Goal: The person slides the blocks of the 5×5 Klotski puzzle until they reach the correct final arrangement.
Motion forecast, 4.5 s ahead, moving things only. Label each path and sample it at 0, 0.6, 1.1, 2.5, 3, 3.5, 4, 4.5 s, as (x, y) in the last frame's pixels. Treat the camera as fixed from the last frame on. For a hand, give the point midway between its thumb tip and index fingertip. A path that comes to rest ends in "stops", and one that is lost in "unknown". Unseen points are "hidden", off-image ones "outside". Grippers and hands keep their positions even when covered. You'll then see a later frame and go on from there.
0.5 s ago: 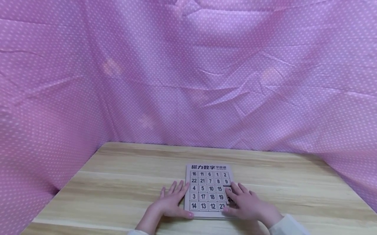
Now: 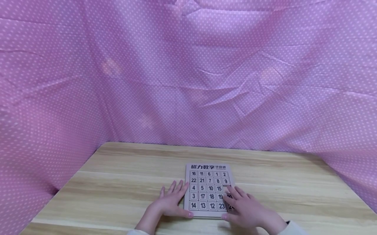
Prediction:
number tile 13: (203, 206) hidden hidden (199, 205) (193, 204) stops
number tile 12: (212, 206) hidden hidden (208, 205) (202, 205) stops
number tile 23: (221, 206) hidden hidden (217, 205) (212, 205) stops
number tile 24: (231, 207) hidden hidden (226, 205) (221, 206) stops
number tile 20: (229, 196) (229, 196) (229, 196) (229, 196) (229, 196) (230, 202) (231, 206) (231, 206)
number tile 15: (219, 189) (219, 189) (219, 189) (219, 189) (219, 189) (226, 192) hidden hidden
number tile 5: (202, 188) (206, 188) hidden (211, 187) stops
number tile 4: (194, 188) (197, 188) (202, 187) stops
number tile 3: (194, 196) (194, 196) (194, 196) (194, 196) (194, 196) (194, 196) (194, 196) (193, 188)
right hand: (217, 205) (193, 196) (192, 209) (222, 214) (219, 205) (224, 201) (218, 201) (190, 196)

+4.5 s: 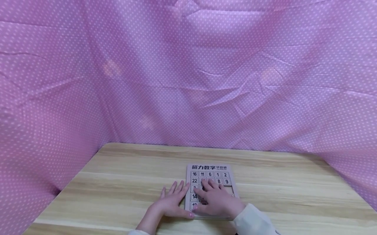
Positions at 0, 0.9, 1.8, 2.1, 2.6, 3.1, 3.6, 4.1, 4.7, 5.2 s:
number tile 14: (195, 196) (195, 196) (195, 196) (195, 196) (195, 196) (195, 196) (195, 196) (195, 196) (202, 192) (205, 191)
number tile 13: (194, 205) (195, 206) (195, 197) stops
number tile 12: (204, 206) (204, 206) (204, 206) (204, 206) (195, 206) stops
number tile 23: (213, 206) (213, 206) (213, 206) (213, 206) (204, 206) stops
number tile 24: (223, 206) (223, 206) (223, 206) (223, 206) (213, 206) stops
number tile 20: (232, 207) (232, 207) (232, 207) (233, 206) (222, 206) stops
number tile 15: hidden (231, 198) (231, 198) (231, 198) (231, 198) (232, 198) (233, 207) hidden hidden hidden
number tile 10: (222, 189) (222, 189) (222, 189) (222, 189) (222, 189) (230, 189) hidden hidden hidden hidden
number tile 3: (195, 189) (203, 189) (203, 189) (203, 189) (203, 189) (203, 189) (203, 189) (203, 189) hidden hidden
right hand: (191, 197) (193, 217) (213, 211) (231, 215) (222, 216) (224, 198) unknown

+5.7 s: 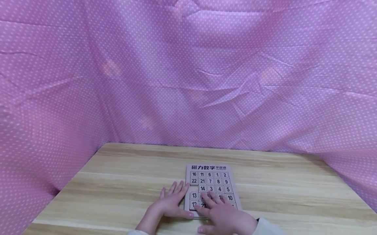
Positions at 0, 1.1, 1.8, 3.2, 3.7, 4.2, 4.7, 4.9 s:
number tile 13: (194, 195) (193, 187) (193, 187) (193, 187) (197, 187) (201, 188) stops
number tile 12: (194, 204) (193, 195) stops
number tile 23: (203, 206) (203, 206) (203, 206) (203, 206) (203, 206) (203, 206) (190, 204) (191, 200)
number tile 15: hidden (230, 206) (221, 205) hidden hidden hidden hidden hidden
right hand: (192, 216) (229, 214) (219, 211) (203, 196) unknown

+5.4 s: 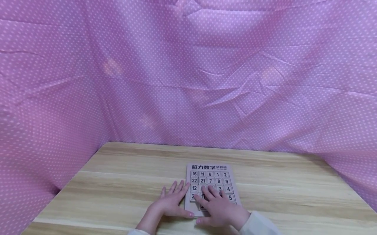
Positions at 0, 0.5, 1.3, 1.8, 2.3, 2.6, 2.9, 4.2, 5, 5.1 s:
number tile 13: (203, 188) (203, 188) (203, 188) (203, 188) (203, 188) (203, 188) (203, 188) (211, 188) stops
number tile 12: (194, 188) (195, 188) (195, 188) (195, 188) (195, 188) (195, 188) (195, 188) (203, 188) stops
number tile 24: (203, 206) (203, 206) (194, 205) (194, 206) (194, 206) (194, 206) (194, 206) (194, 206) (194, 200) (195, 198)
number tile 20: (213, 205) (213, 205) (204, 206) stops
number tile 15: hidden (223, 207) (214, 206) (208, 202) stops
number tile 10: hidden hidden (222, 206) (216, 202) stops
number tile 5: (230, 198) (230, 198) (231, 198) (231, 198) (232, 207) (232, 207) hidden hidden hidden hidden
right hand: (192, 208) (223, 214) (219, 215) (222, 197) (225, 207) (220, 204) (201, 199) (199, 198) (191, 213) (191, 210)

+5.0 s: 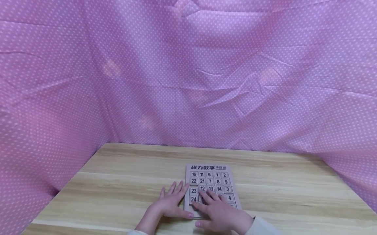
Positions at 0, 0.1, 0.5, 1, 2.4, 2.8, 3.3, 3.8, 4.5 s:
number tile 20: (200, 204) (200, 204) (200, 204) (200, 204) (200, 204) (200, 204) (185, 195) (196, 197) hidden
number tile 15: (204, 200) (204, 200) (204, 200) (204, 200) (204, 200) (204, 200) (204, 200) (199, 193) hidden
right hand: (190, 212) (190, 210) (194, 207) (226, 210) (213, 196) (198, 200) (183, 213) (192, 212) (186, 187)

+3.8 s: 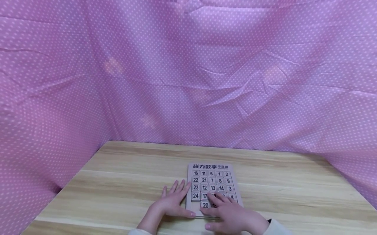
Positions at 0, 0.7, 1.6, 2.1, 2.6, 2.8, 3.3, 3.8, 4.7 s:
number tile 23: (196, 187) (196, 187) (195, 195) stops
number tile 24: (196, 196) (196, 196) (195, 204) stops
number tile 5: (232, 208) (232, 208) (232, 208) (232, 208) (232, 208) (232, 208) (233, 205) (233, 202) (232, 198)
number tile 21: (204, 180) (204, 180) (204, 180) (204, 180) (196, 180) stops
number tile 7: (212, 180) (212, 180) (212, 180) (212, 180) (204, 180) stops
number tile 8: (220, 181) (220, 181) (220, 181) (220, 181) (212, 180) stops
number tile 9: (229, 181) (229, 181) (229, 181) (228, 181) (220, 181) stops
right hand: (198, 218) (191, 191) (190, 196) (218, 187) (215, 188) (215, 188) (227, 212) (230, 216) (192, 219)

